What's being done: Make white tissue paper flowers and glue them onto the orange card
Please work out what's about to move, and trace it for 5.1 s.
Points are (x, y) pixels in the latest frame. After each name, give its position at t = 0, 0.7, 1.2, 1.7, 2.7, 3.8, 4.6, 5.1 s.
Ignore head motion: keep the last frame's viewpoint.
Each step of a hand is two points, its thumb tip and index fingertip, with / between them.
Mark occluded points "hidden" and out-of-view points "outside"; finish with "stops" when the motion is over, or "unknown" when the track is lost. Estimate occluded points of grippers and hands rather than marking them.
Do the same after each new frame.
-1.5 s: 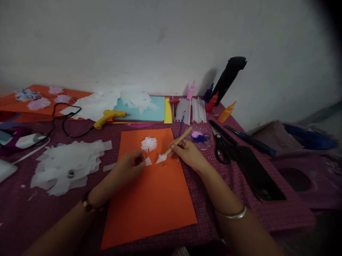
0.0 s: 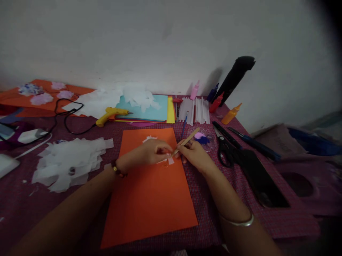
wooden craft stick: (186, 141) (180, 142) (186, 139) (186, 141) (182, 146) (183, 145) (193, 137) (196, 137)
white tissue paper piece: (108, 144) (104, 145) (101, 145) (107, 134) (144, 147) (144, 147) (177, 162) (172, 158)
left hand: (168, 154)/(171, 154) (132, 135)/(137, 135) (99, 146)/(101, 146) (108, 136)/(110, 136) (144, 146)/(142, 147) (145, 147)/(140, 149) (173, 156)/(175, 161) (169, 151)/(171, 155)
right hand: (177, 147)/(177, 150) (173, 147)/(174, 151) (176, 142)/(178, 147) (178, 144)/(180, 148) (175, 152)/(173, 156) (174, 150)/(172, 152) (181, 143)/(180, 145) (188, 138)/(187, 142)

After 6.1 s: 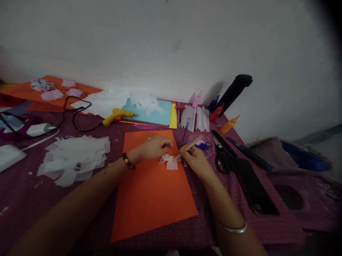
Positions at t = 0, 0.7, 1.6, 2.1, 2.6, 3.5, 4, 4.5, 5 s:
wooden craft stick: (188, 148) (183, 149) (183, 148) (187, 147) (187, 147) (188, 153) (176, 158) (177, 155) (186, 155)
white tissue paper piece: (172, 164) (166, 159) (167, 159) (166, 159) hidden hidden hidden hidden hidden
white tissue paper piece: hidden hidden hidden hidden hidden (126, 154) (147, 156) (155, 165) (160, 162)
left hand: (165, 149)/(171, 152) (163, 148)/(165, 153) (166, 155)/(164, 158) (161, 152)/(167, 150) (99, 139)/(104, 139) (130, 148)/(127, 152) (148, 152)/(146, 152) (154, 163)/(154, 164) (157, 159)/(159, 162)
right hand: (180, 150)/(180, 153) (174, 152)/(174, 153) (177, 148)/(177, 151) (186, 145)/(183, 144) (183, 146)/(181, 146) (181, 151)/(180, 153) (169, 157)/(167, 161) (171, 153)/(169, 156) (179, 154)/(176, 155)

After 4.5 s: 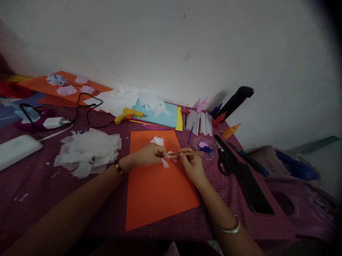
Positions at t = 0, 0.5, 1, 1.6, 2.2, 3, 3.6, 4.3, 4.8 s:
wooden craft stick: (186, 154) (195, 155) (186, 159) (181, 162) (194, 151) (192, 151) (192, 150) (188, 153) (187, 151)
white tissue paper piece: hidden hidden hidden hidden hidden hidden (115, 141) (158, 148) (159, 158)
left hand: (164, 161)/(164, 162) (166, 157)/(167, 160) (166, 157)/(167, 159) (163, 153)/(168, 155) (157, 162)/(161, 164) (96, 127)/(92, 131) (119, 133)/(115, 130) (157, 146)/(157, 146) (162, 156)/(161, 150)
right hand: (181, 152)/(179, 155) (189, 153)/(186, 155) (178, 159)/(175, 161) (177, 162)/(172, 162) (192, 148)/(192, 150) (187, 149)/(188, 150) (191, 148)/(190, 150) (183, 153)/(181, 156) (181, 150)/(180, 154)

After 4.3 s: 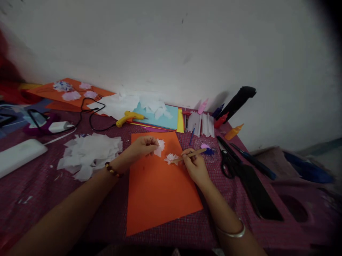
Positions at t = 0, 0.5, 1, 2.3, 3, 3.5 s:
wooden craft stick: (189, 155) (188, 153) (187, 153) (187, 153) (194, 156) (184, 161)
white tissue paper piece: (158, 150) (160, 160) (167, 160) (162, 172) (168, 162) (169, 161)
left hand: (157, 148)/(157, 149) (162, 158)/(162, 152) (169, 162)/(167, 163) (161, 166)/(161, 169) (169, 157)/(168, 159) (165, 156)/(168, 157)
right hand: (183, 155)/(182, 158) (181, 153)/(181, 156) (182, 152)/(181, 155) (181, 153)/(179, 156) (187, 156)/(184, 158) (178, 161)/(173, 161)

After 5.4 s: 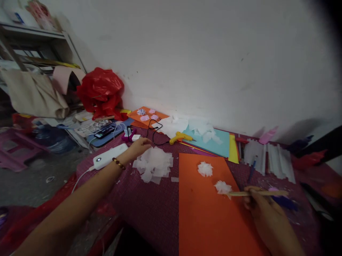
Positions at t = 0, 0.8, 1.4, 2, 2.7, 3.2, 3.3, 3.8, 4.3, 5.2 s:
wooden craft stick: (255, 193) (260, 195) (259, 194) (259, 195) (260, 194) (264, 197) (265, 198) (255, 195) (249, 194) (256, 193)
white tissue paper piece: hidden hidden hidden (161, 149) (211, 154) (209, 160) (210, 162) (210, 166) (217, 173) (227, 183)
left hand: (150, 147)/(152, 146) (153, 150)/(152, 148) (155, 149)/(152, 152) (156, 156)/(156, 149) (213, 156)/(208, 157) (210, 163)/(206, 161) (210, 165)/(208, 163) (210, 167)/(209, 166) (215, 173)/(212, 172) (223, 181)/(218, 182)

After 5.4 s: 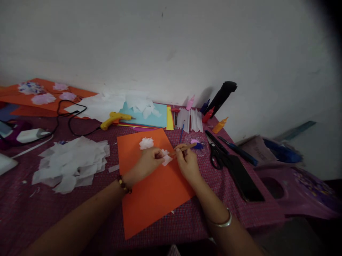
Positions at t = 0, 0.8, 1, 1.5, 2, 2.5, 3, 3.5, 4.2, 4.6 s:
wooden craft stick: (183, 150) (179, 152) (177, 152) (188, 147) (179, 150) (178, 150) (187, 150) (178, 157) (183, 151) (180, 151)
white tissue paper piece: hidden hidden hidden hidden hidden hidden (140, 149) (153, 151) (154, 165) (154, 163)
left hand: (162, 158)/(160, 161) (157, 150)/(156, 152) (156, 151)/(155, 152) (154, 150)/(154, 150) (109, 179)/(104, 185) (62, 155)/(58, 157) (140, 146)/(136, 148) (153, 150)/(150, 152) (152, 167)/(155, 168) (152, 164)/(160, 161)
right hand: (179, 149)/(176, 151) (174, 153)/(171, 156) (172, 153)/(168, 156) (177, 148)/(176, 150) (175, 150)/(174, 152) (174, 150)/(173, 152) (179, 150)/(177, 153) (171, 157)/(167, 160) (177, 152)/(175, 156) (173, 150)/(172, 154)

